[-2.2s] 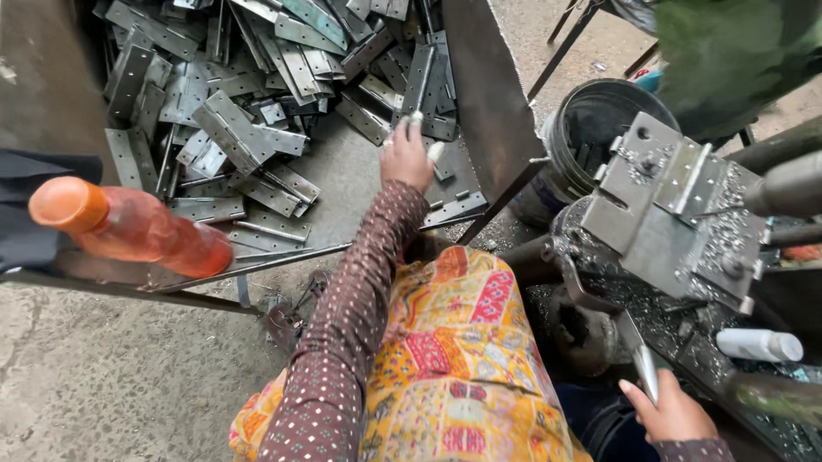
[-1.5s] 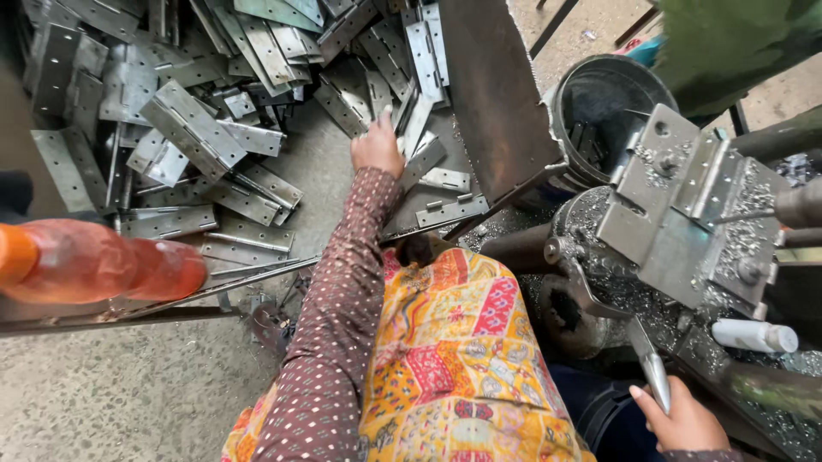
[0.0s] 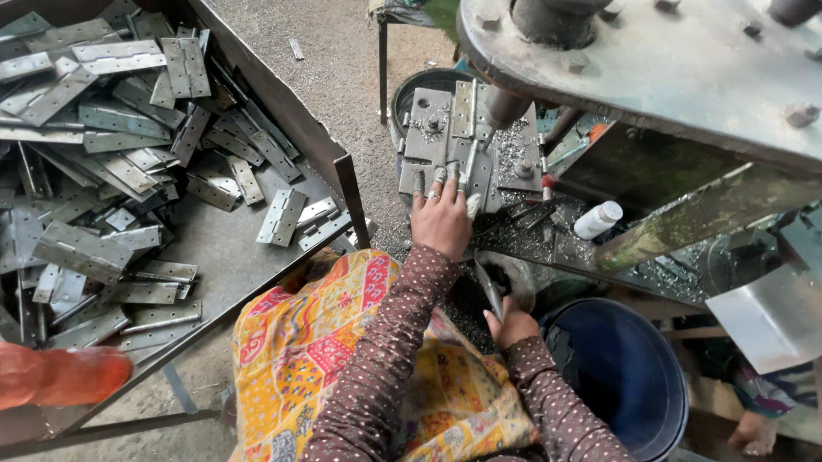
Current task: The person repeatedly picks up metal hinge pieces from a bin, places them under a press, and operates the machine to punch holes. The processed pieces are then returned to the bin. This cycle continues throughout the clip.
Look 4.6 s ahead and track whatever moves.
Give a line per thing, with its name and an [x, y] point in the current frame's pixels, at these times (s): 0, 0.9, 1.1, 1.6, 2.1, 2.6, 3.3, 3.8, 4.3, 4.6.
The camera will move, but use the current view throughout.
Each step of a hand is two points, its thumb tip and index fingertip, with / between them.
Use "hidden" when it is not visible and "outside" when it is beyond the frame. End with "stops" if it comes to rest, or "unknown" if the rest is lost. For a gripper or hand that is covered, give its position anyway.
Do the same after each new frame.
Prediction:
metal press lever handle: [491, 290] [501, 266] [488, 285] [502, 274] [491, 280] [490, 282] [511, 283] [511, 283] [507, 277] [488, 289]
steel hinge: [466, 164] [470, 145] [467, 138] [470, 133] [465, 121] [472, 113] [497, 228] [469, 184] [472, 162] [475, 161]
left hand: [463, 208]/[458, 191] [464, 192]/[462, 181] [468, 181]/[464, 173] [468, 180]/[464, 177] [461, 163]/[460, 156] [464, 166]/[463, 164] [489, 236]/[483, 230] [445, 189]/[442, 162] [467, 198]/[461, 179] [466, 199]/[461, 182]
right hand: [487, 311]/[506, 302] [492, 294]/[520, 281] [483, 310]/[506, 298] [493, 299]/[521, 286] [487, 309]/[512, 297] [482, 313]/[505, 300] [536, 256]/[556, 248] [532, 259]/[548, 252] [510, 272]/[531, 257] [482, 312]/[503, 295]

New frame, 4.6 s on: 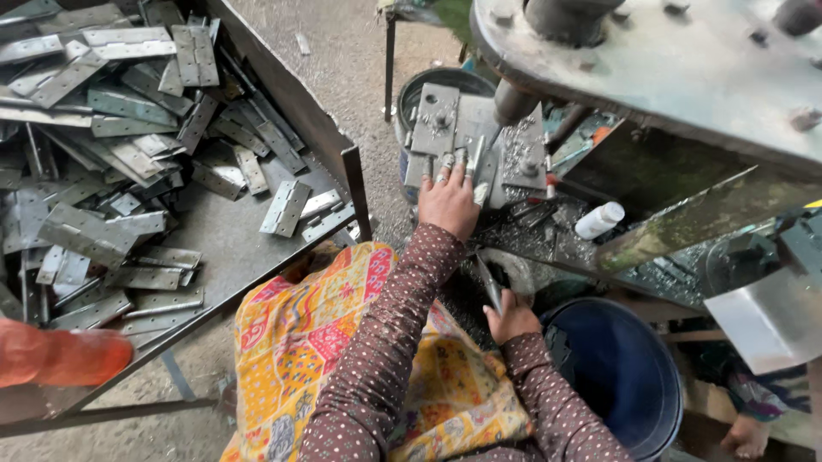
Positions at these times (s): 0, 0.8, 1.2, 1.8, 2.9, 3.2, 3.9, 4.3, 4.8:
metal press lever handle: [489, 285] [500, 274] [489, 286] [491, 283] [508, 273] [507, 271] [504, 272] [504, 271] [491, 288]
steel hinge: [478, 157] [477, 150] [472, 151] [474, 133] [471, 109] stops
steel hinge: [285, 208] [285, 208] [285, 208] [285, 208] [283, 200] [275, 204] [434, 167] [474, 175] [469, 160]
left hand: [469, 194]/[463, 177] [467, 193]/[465, 182] [460, 196]/[458, 187] [470, 189]/[466, 179] [294, 225]/[279, 198] [281, 223]/[274, 213] [427, 195]/[417, 177] [467, 211]/[462, 192] [463, 201]/[459, 190]
right hand: [483, 308]/[504, 291] [495, 297]/[517, 283] [485, 310]/[505, 294] [483, 305]/[505, 291] [499, 298]/[526, 287] [502, 295]/[527, 285] [493, 293]/[523, 282] [494, 293]/[523, 278] [483, 312]/[506, 298]

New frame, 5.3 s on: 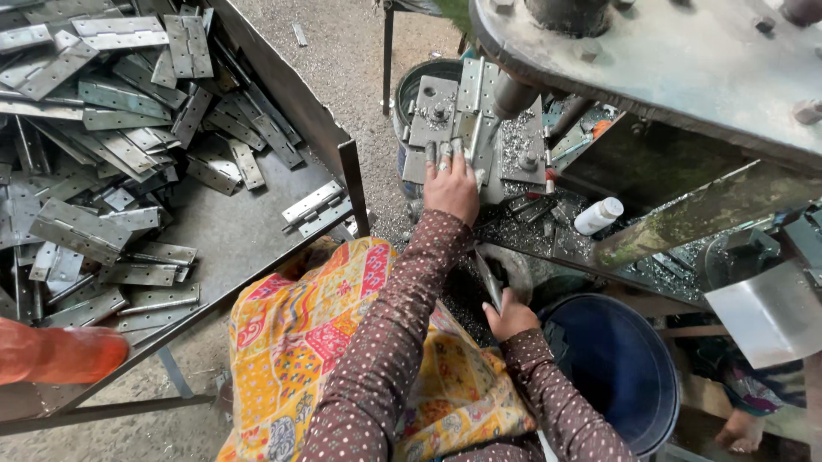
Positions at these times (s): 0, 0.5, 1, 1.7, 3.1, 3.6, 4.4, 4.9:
metal press lever handle: [489, 282] [498, 266] [504, 264] [489, 271] [506, 260] [494, 273] [496, 272] [494, 280]
steel hinge: [475, 139] [476, 126] [479, 116] [474, 109] [449, 166] [477, 148] [472, 140] [480, 142]
left hand: [469, 173]/[466, 162] [474, 168]/[470, 166] [470, 161]/[468, 156] [469, 153]/[466, 152] [471, 196]/[442, 174] [471, 182]/[466, 170] stops
right hand: [485, 301]/[508, 282] [488, 293]/[515, 278] [492, 292]/[519, 281] [486, 298]/[505, 291] [494, 283]/[520, 284] [487, 292]/[511, 296] [490, 291]/[514, 295] [485, 299]/[507, 290]

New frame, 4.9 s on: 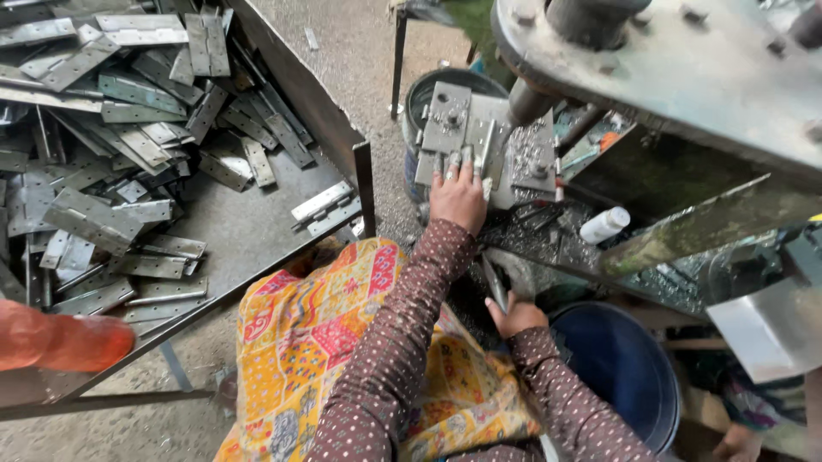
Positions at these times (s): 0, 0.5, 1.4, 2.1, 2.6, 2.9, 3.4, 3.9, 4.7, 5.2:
metal press lever handle: [496, 285] [495, 281] [505, 280] [520, 270] [513, 270] [508, 271] [507, 271] [499, 278] [498, 281] [494, 287]
steel hinge: [487, 148] [488, 127] [490, 116] [490, 116] [490, 116] [490, 116] [490, 116] [490, 116] hidden hidden
steel hinge: [322, 203] [322, 203] [322, 203] [337, 193] [306, 183] [422, 143] [487, 187] [486, 168] [489, 143] [486, 137]
left hand: [473, 185]/[469, 174] [484, 171]/[480, 161] [470, 188]/[467, 164] [325, 213]/[317, 187] [304, 195]/[290, 194] [436, 186]/[423, 162] [488, 228]/[471, 210] [474, 206]/[472, 192] [479, 184]/[475, 173] [481, 175]/[478, 165]
right hand: [487, 303]/[508, 296] [490, 296]/[512, 298] [498, 295]/[521, 298] [510, 281]/[534, 294] [502, 284]/[523, 287] [499, 288]/[524, 291] [496, 290]/[523, 291] [493, 296]/[512, 301] [488, 304]/[508, 303] [489, 304]/[509, 302]

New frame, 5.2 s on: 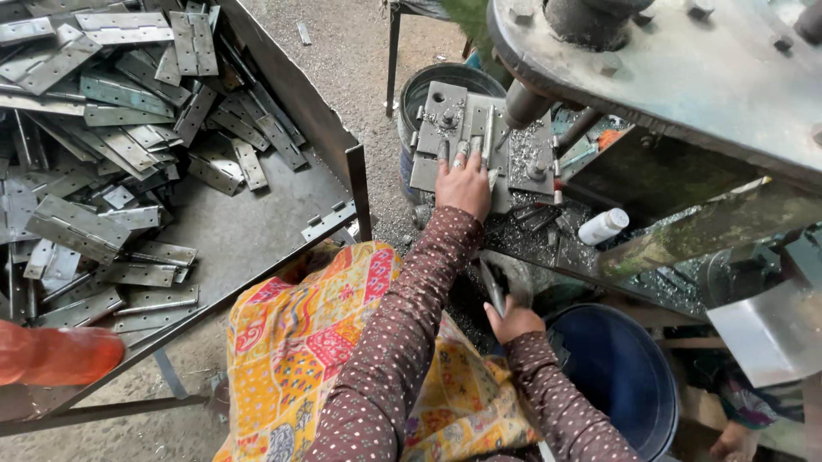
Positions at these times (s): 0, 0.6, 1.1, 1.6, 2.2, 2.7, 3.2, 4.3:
metal press lever handle: [493, 287] [498, 288] [504, 280] [511, 270] [504, 287] [499, 294] stops
steel hinge: [487, 135] [493, 116] hidden hidden [479, 187] [486, 180] [487, 160] [490, 153]
left hand: [482, 174]/[478, 163] [483, 157]/[482, 156] [460, 214]/[455, 206] [488, 214]/[480, 197] [485, 222]/[477, 206] [478, 211]/[475, 197] [476, 209]/[472, 196] [484, 208]/[483, 198]
right hand: [488, 304]/[509, 303] [491, 302]/[512, 306] [428, 252]/[441, 249] [491, 289]/[502, 282] [491, 302]/[515, 303] [494, 311]/[515, 313] [489, 321]/[509, 319] [491, 321]/[513, 324]

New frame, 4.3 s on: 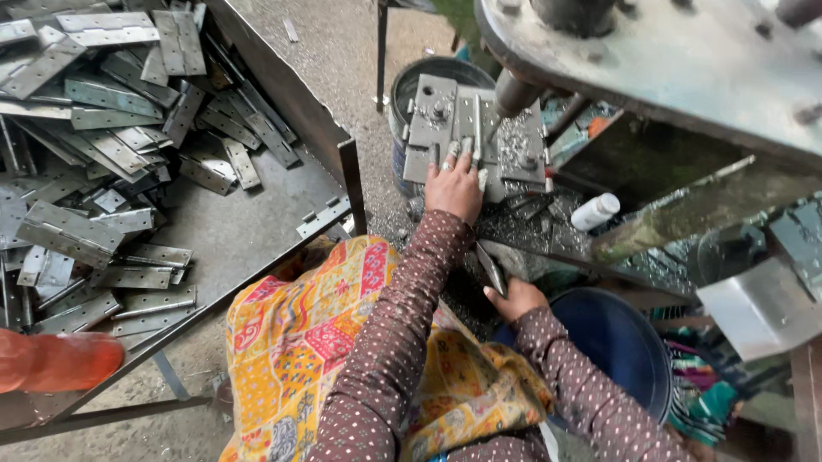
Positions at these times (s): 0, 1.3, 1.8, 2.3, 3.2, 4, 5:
metal press lever handle: [492, 271] [492, 264] [487, 283] [489, 273] [522, 260] [515, 254] [499, 261]
steel hinge: [477, 130] [473, 123] [478, 135] [475, 109] stops
steel hinge: [242, 163] [242, 163] [242, 163] [242, 163] [235, 146] [257, 185] [481, 166]
left hand: [474, 181]/[471, 173] [475, 177]/[471, 165] [476, 179]/[471, 163] [470, 155]/[467, 151] [273, 167]/[249, 157] [260, 196]/[238, 188] [487, 196]/[471, 181]
right hand: [485, 295]/[507, 297] [484, 288]/[506, 290] [482, 295]/[502, 285] [486, 290]/[506, 285] [511, 273]/[534, 279] [502, 266]/[525, 271] [487, 278]/[513, 275]

